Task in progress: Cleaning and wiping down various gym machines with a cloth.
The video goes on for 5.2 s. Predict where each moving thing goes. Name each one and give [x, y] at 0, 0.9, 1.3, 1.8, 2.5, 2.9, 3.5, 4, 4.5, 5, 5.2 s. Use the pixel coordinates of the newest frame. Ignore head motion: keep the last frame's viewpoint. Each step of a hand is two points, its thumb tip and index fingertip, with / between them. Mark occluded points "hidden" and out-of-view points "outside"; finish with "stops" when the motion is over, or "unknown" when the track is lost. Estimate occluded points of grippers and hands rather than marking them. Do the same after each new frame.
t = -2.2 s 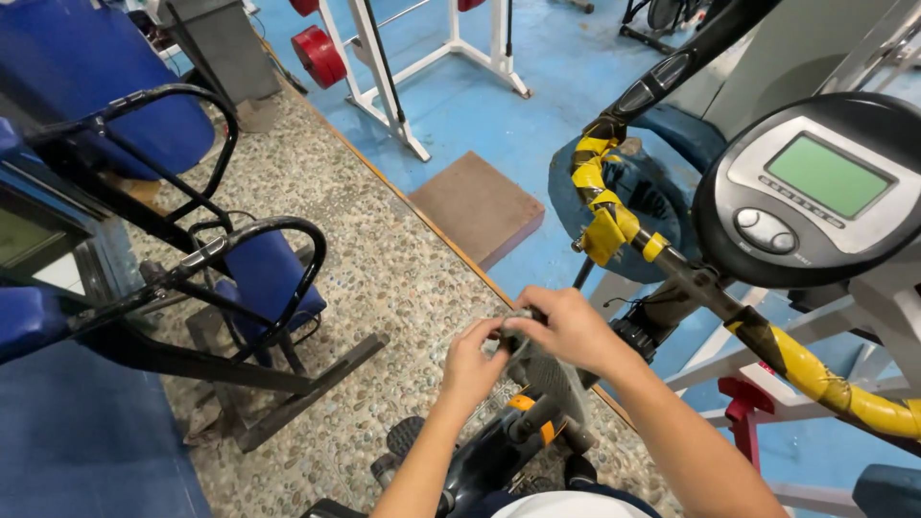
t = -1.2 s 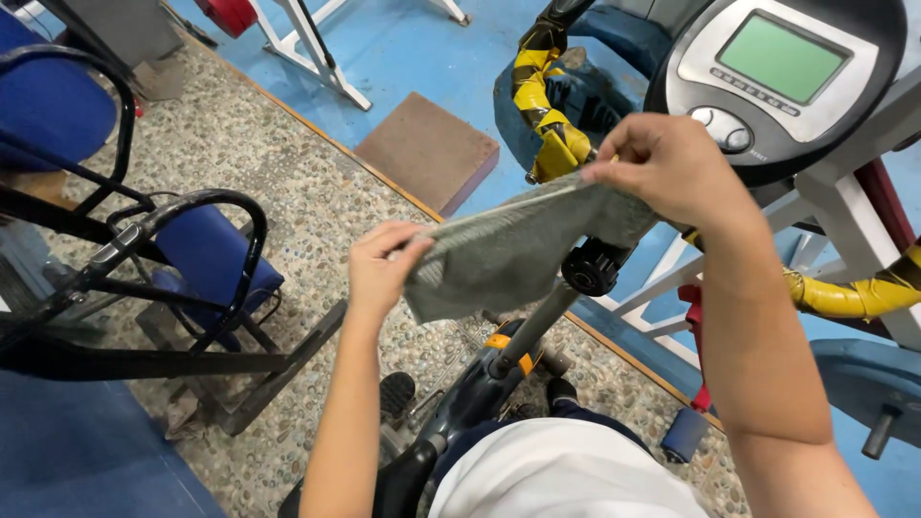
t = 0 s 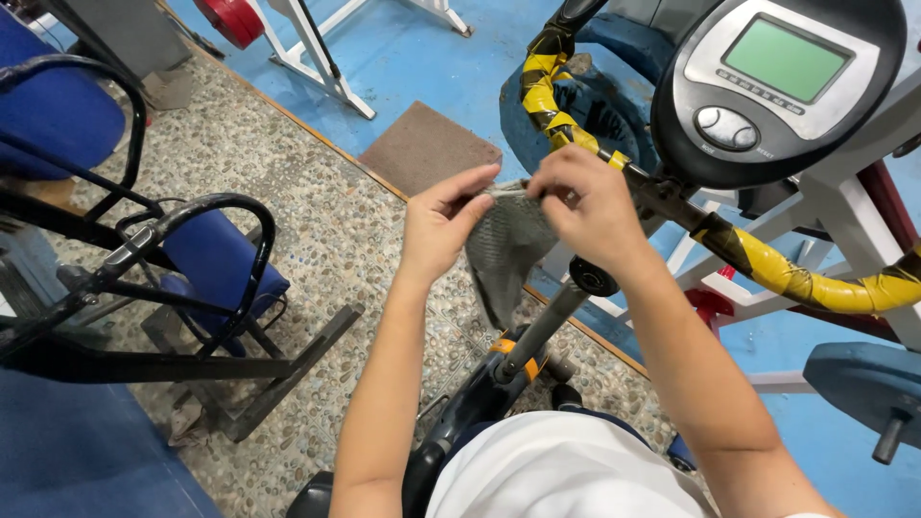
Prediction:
grey-green cleaning cloth: [504, 242] [503, 233] [503, 202] [498, 172] [543, 197] [555, 208] [581, 207] [670, 179] [701, 96] [709, 91] [739, 29]
left hand: [495, 200]/[494, 167] [436, 184]/[450, 152] [469, 160]/[464, 139] [479, 155]/[464, 103] [526, 252]/[541, 227] [522, 269]/[538, 245] [580, 252]/[511, 159] [595, 201]/[595, 148] [708, 157]/[751, 70] [715, 162]/[744, 78] [781, 81]/outside
right hand: [548, 196]/[530, 193] [539, 208]/[574, 203] [510, 161]/[536, 131] [543, 168]/[564, 132] [584, 155]/[556, 165] [589, 178]/[590, 156] [633, 159]/[621, 131] [701, 158]/[814, 83] [803, 89]/[821, 61] [884, 33]/outside outside

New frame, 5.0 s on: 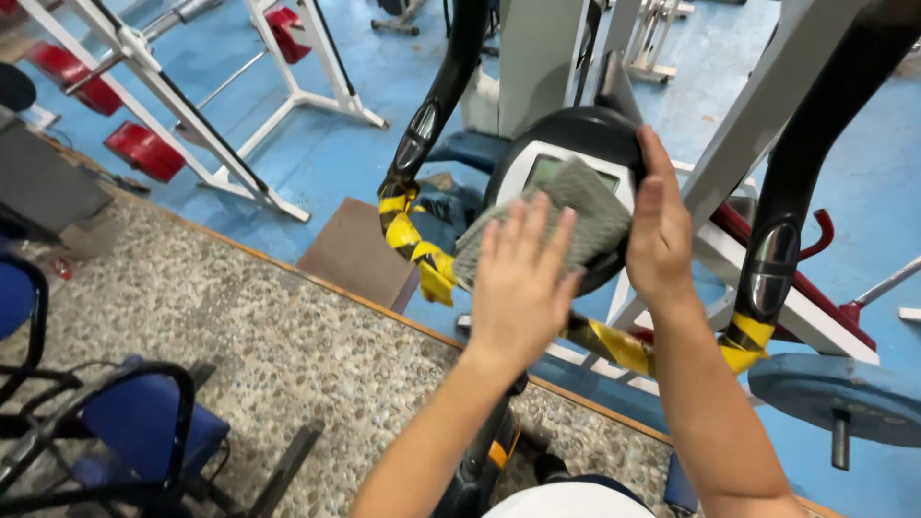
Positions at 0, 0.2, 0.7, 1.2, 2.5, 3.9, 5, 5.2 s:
grey-green cleaning cloth: [554, 219] [565, 163] [571, 231] [527, 229] [408, 173] [440, 132] [481, 2] outside
left hand: [580, 272]/[574, 209] [612, 197]/[593, 128] [576, 285]/[586, 222] [499, 283]/[522, 231] [405, 213]/[410, 164] [440, 161]/[440, 129] [483, 6]/outside outside
right hand: [657, 175]/[645, 125] [685, 175]/[653, 126] [698, 186]/[642, 139] [589, 217]/[583, 186] [572, 232]/[569, 196] [502, 31]/[500, 19] [522, 34]/outside [521, 36]/[511, 3]

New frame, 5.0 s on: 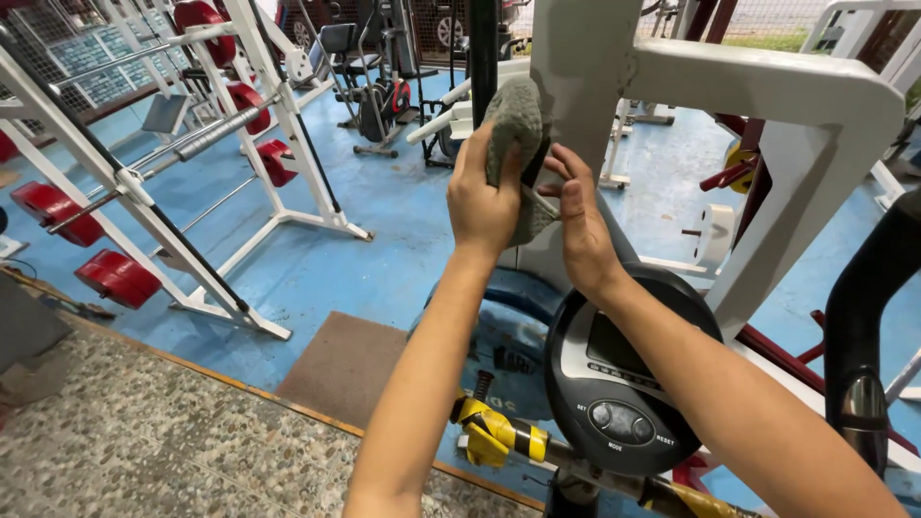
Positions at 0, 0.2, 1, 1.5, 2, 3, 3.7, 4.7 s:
grey-green cleaning cloth: [515, 144] [532, 124] [549, 116] [488, 264] [470, 256] [454, 440] [572, 517] outside
left hand: [518, 148]/[505, 117] [535, 134]/[520, 91] [560, 148]/[561, 94] [503, 302]/[509, 253] [476, 298]/[492, 241] [494, 459]/[437, 428] outside outside
right hand: [570, 178]/[553, 139] [568, 179]/[545, 143] [590, 170]/[560, 156] [573, 174]/[553, 162] [508, 254]/[518, 247] outside outside outside

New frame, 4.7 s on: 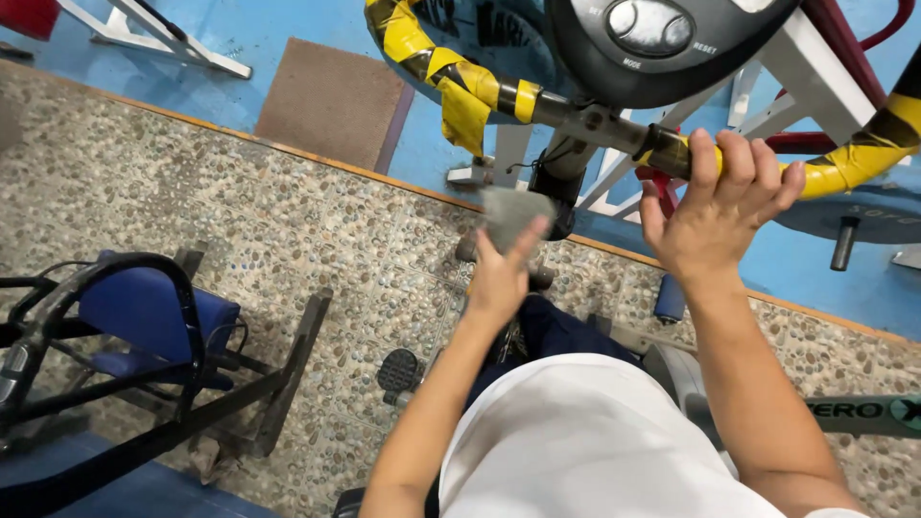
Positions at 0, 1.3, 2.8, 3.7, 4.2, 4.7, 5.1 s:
grey-green cleaning cloth: [515, 219] [536, 271] [536, 332] [517, 327] [506, 364] [493, 351] [512, 339]
left hand: [520, 263]/[545, 219] [579, 282]/[536, 260] [568, 329]/[535, 323] [541, 321]/[518, 305] [523, 354]/[501, 360] [501, 345]/[482, 343] [533, 333]/[514, 323]
right hand: [648, 180]/[697, 128] [597, 327]/[582, 286] [607, 338]/[594, 331] [579, 337]/[567, 332] [571, 334]/[561, 329] [566, 330]/[547, 323] [543, 347]/[523, 340]

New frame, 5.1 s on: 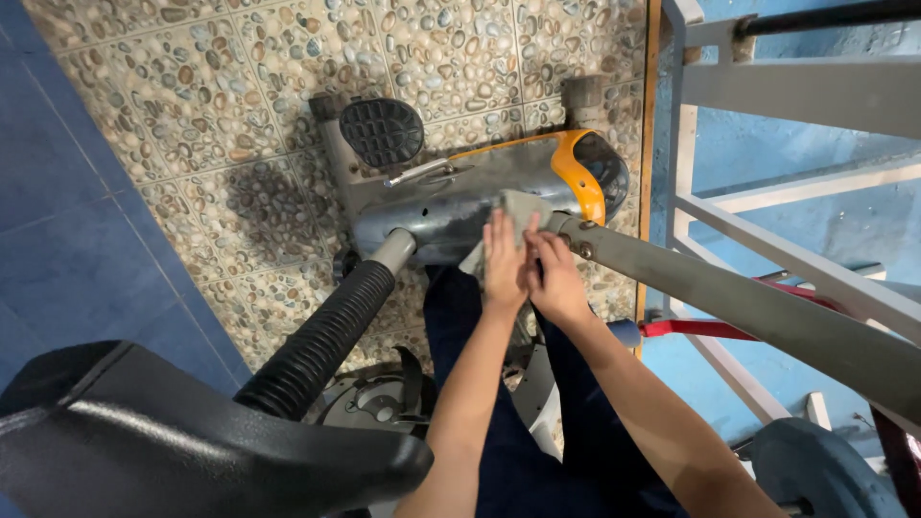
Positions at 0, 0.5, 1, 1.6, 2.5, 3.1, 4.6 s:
grey-green cleaning cloth: [511, 220] [446, 225] [493, 187] [455, 210] [436, 213] [427, 226] [314, 173]
black exercise bike pedal: [381, 131] [381, 131] [381, 131] [381, 131] [381, 131] [381, 131] [322, 151]
left hand: [532, 244]/[540, 213] [467, 243]/[451, 214] [487, 229]/[465, 185] [420, 246]/[412, 220] [411, 284]/[403, 256] [405, 283]/[387, 256] [367, 217]/[347, 203]
right hand: [530, 269]/[526, 238] [527, 272]/[514, 232] [488, 232]/[471, 198] [451, 275]/[436, 215] [431, 250]/[427, 201] [434, 264]/[418, 226] [356, 207]/[316, 182]

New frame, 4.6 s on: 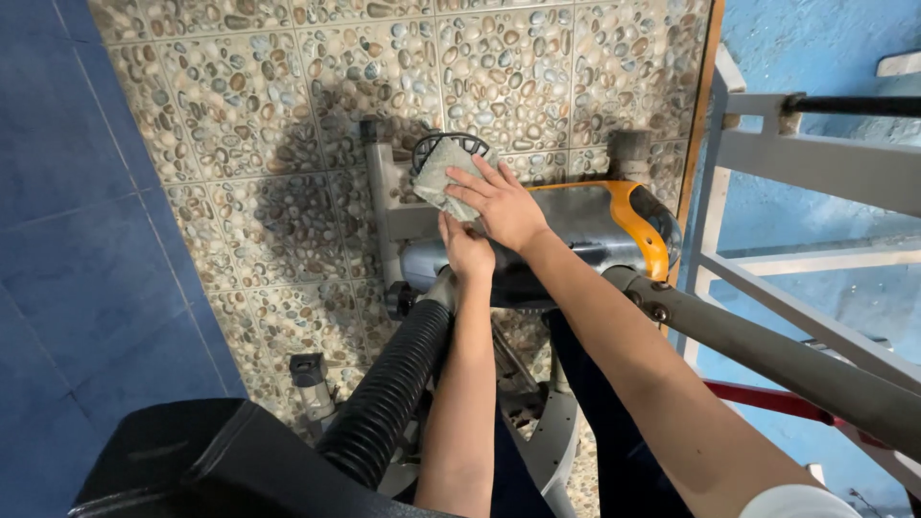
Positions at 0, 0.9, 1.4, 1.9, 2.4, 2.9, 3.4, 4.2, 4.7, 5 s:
grey-green cleaning cloth: [446, 178] [442, 161] [438, 155] [485, 165] [593, 159] [596, 176] [596, 161] [594, 171] [589, 162] [558, 172]
black exercise bike pedal: [450, 158] [445, 166] [438, 170] [480, 177] [528, 183] [565, 179] [586, 171] [567, 165] [562, 158] [560, 148]
left hand: [471, 227]/[453, 211] [456, 224]/[448, 209] [460, 229]/[451, 215] [499, 246]/[483, 223] [550, 261]/[525, 228] [575, 249]/[556, 220] [565, 234]/[545, 206] [559, 227]/[558, 194] [564, 233]/[547, 195] [562, 232]/[546, 194]
right hand: [478, 216]/[449, 187] [466, 201]/[436, 162] [459, 200]/[432, 163] [506, 210]/[480, 169] [589, 192]/[607, 153] [585, 197]/[608, 157] [579, 196]/[593, 155] [561, 206]/[574, 160] [560, 198]/[564, 152] [545, 198]/[548, 162]

